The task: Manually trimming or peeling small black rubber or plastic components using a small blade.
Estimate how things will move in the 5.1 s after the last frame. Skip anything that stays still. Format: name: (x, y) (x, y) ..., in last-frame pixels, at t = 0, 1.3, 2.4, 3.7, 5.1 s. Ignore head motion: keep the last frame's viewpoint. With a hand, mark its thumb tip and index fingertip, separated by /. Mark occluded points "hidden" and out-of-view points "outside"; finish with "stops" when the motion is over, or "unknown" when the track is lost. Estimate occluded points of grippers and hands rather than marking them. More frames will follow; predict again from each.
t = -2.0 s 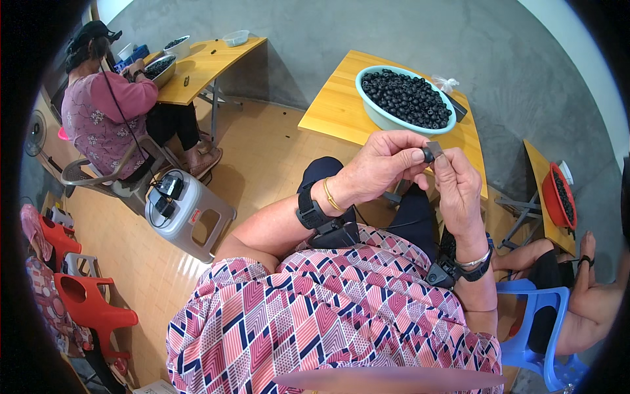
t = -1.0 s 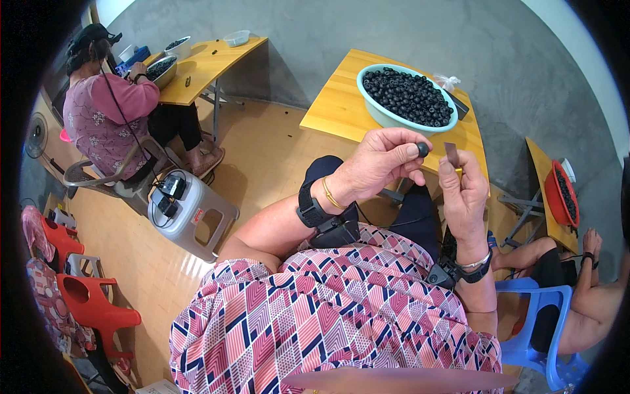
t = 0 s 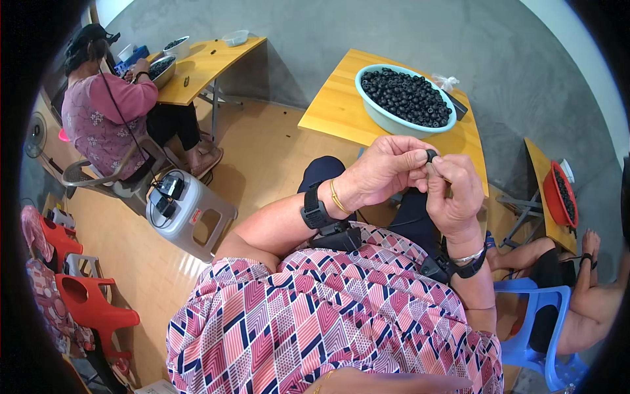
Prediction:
small yellow-handled knife: (435, 170) (437, 158) (440, 155) (442, 179) (440, 182)
small black rubber cap: (431, 156) (426, 156) (430, 155) (430, 161) (433, 169)
right hand: (433, 169)/(437, 163) (440, 160)/(433, 164) (443, 159)/(435, 165) (431, 172)/(436, 164) (428, 178)/(436, 165)

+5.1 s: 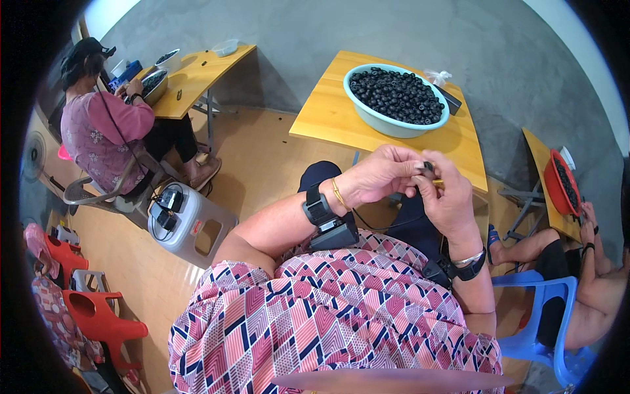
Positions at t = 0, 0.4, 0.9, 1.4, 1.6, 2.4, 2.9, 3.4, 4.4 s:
small yellow-handled knife: (435, 180) (487, 208) (480, 209) (477, 183) (455, 166) (451, 173) (453, 174) (447, 183) (442, 161)
small black rubber cap: hidden hidden hidden (425, 140) (433, 158) (432, 167) stops
left hand: (416, 158)/(427, 163) (392, 122)/(390, 120) (388, 109)/(386, 108) (416, 132)/(427, 149) (419, 148)/(435, 165) (424, 163)/(436, 163) (422, 166)/(433, 164) (427, 161)/(438, 162) (421, 158)/(433, 163)
right hand: (423, 177)/(430, 163) (481, 207)/(488, 201) (474, 207)/(475, 205) (461, 186)/(462, 179) (435, 168)/(444, 152) (433, 174)/(437, 161) (433, 172)/(440, 165) (435, 174)/(441, 170) (444, 165)/(440, 176)

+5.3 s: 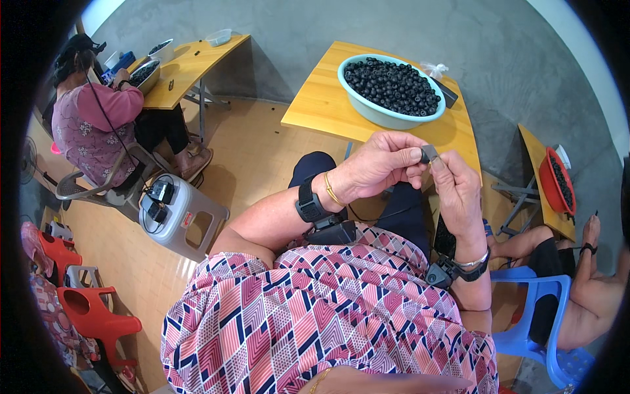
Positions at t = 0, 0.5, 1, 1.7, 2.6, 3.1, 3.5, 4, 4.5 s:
small yellow-handled knife: (434, 158) (443, 159) (438, 154) (452, 167) (439, 175) (443, 169) (437, 152) (449, 164) (440, 169)
right hand: (435, 162)/(429, 173) (443, 165)/(434, 168) (440, 157)/(434, 168) (437, 167)/(440, 156) (428, 163)/(433, 159) (431, 162)/(436, 155) (439, 155)/(430, 160) (434, 163)/(432, 155) (429, 165)/(436, 159)

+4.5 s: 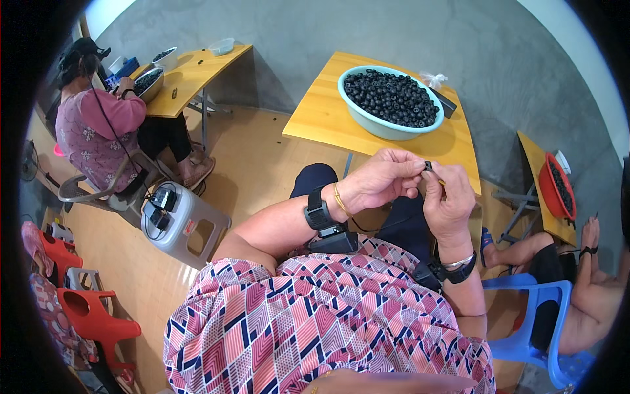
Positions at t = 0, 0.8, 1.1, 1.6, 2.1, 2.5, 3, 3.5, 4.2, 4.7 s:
small yellow-handled knife: (437, 178) (478, 222) (475, 221) (471, 229) (470, 211) (462, 176) (460, 172) (449, 171) (443, 179) (447, 174)
small black rubber cap: hidden hidden hidden hidden hidden (417, 148) (428, 157) (428, 160) (426, 177) (425, 167)
left hand: (418, 162)/(423, 172) (395, 128)/(392, 127) (427, 122)/(431, 118) (401, 126)/(408, 125) (394, 94)/(395, 90) (407, 145)/(421, 145) (416, 153)/(427, 151) (422, 162)/(435, 153) (416, 184)/(423, 178) (417, 172)/(427, 167)
right hand: (427, 175)/(433, 168) (473, 220)/(477, 215) (468, 220)/(471, 218) (464, 228)/(465, 227) (462, 211)/(461, 210) (447, 176)/(450, 172) (436, 172)/(446, 153) (430, 172)/(436, 165) (428, 188)/(425, 166) (430, 177)/(429, 163)

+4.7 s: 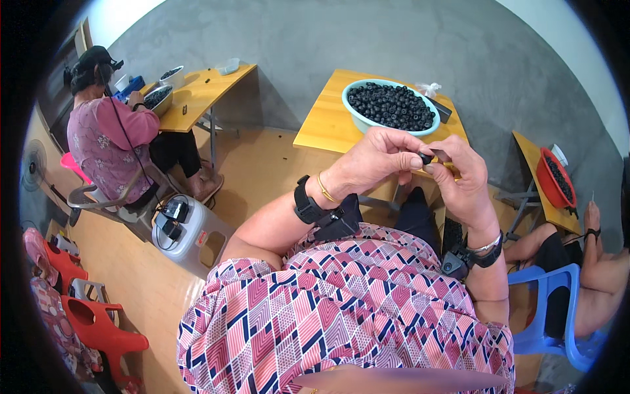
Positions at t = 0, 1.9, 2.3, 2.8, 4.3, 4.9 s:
small yellow-handled knife: (445, 161) (430, 155) (423, 156) (422, 161) (423, 183) (426, 157)
small black rubber cap: (425, 158) (414, 158) stops
left hand: (418, 163)/(427, 158) (408, 159)/(422, 157) (409, 163)/(422, 160) (407, 162)/(419, 162) (407, 154)/(421, 159) (404, 151)/(419, 156)
right hand: (430, 166)/(427, 152) (434, 159)/(431, 164) (428, 159)/(429, 166) (427, 165)/(429, 172) (421, 176)/(418, 165) (428, 162)/(426, 163)

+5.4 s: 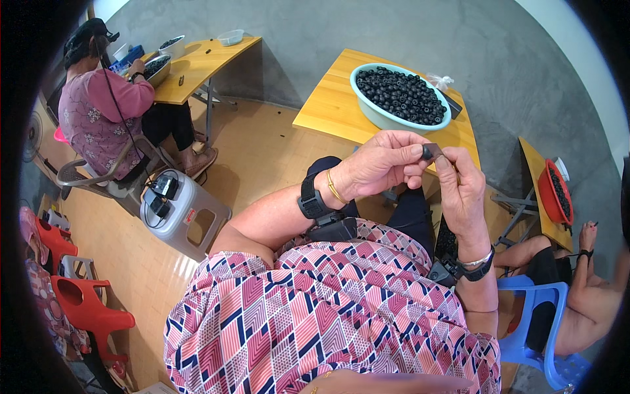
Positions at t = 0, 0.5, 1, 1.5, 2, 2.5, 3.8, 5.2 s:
small yellow-handled knife: (438, 156) (435, 159) (442, 164) (450, 165) (447, 171) (452, 156) (438, 157) (447, 170)
right hand: (441, 160)/(439, 160) (437, 165)/(434, 169) (432, 174)/(429, 168) (431, 165)/(438, 152) (432, 162)/(438, 157) (446, 159)/(446, 153) (440, 160)/(437, 169) (433, 159)/(439, 155)

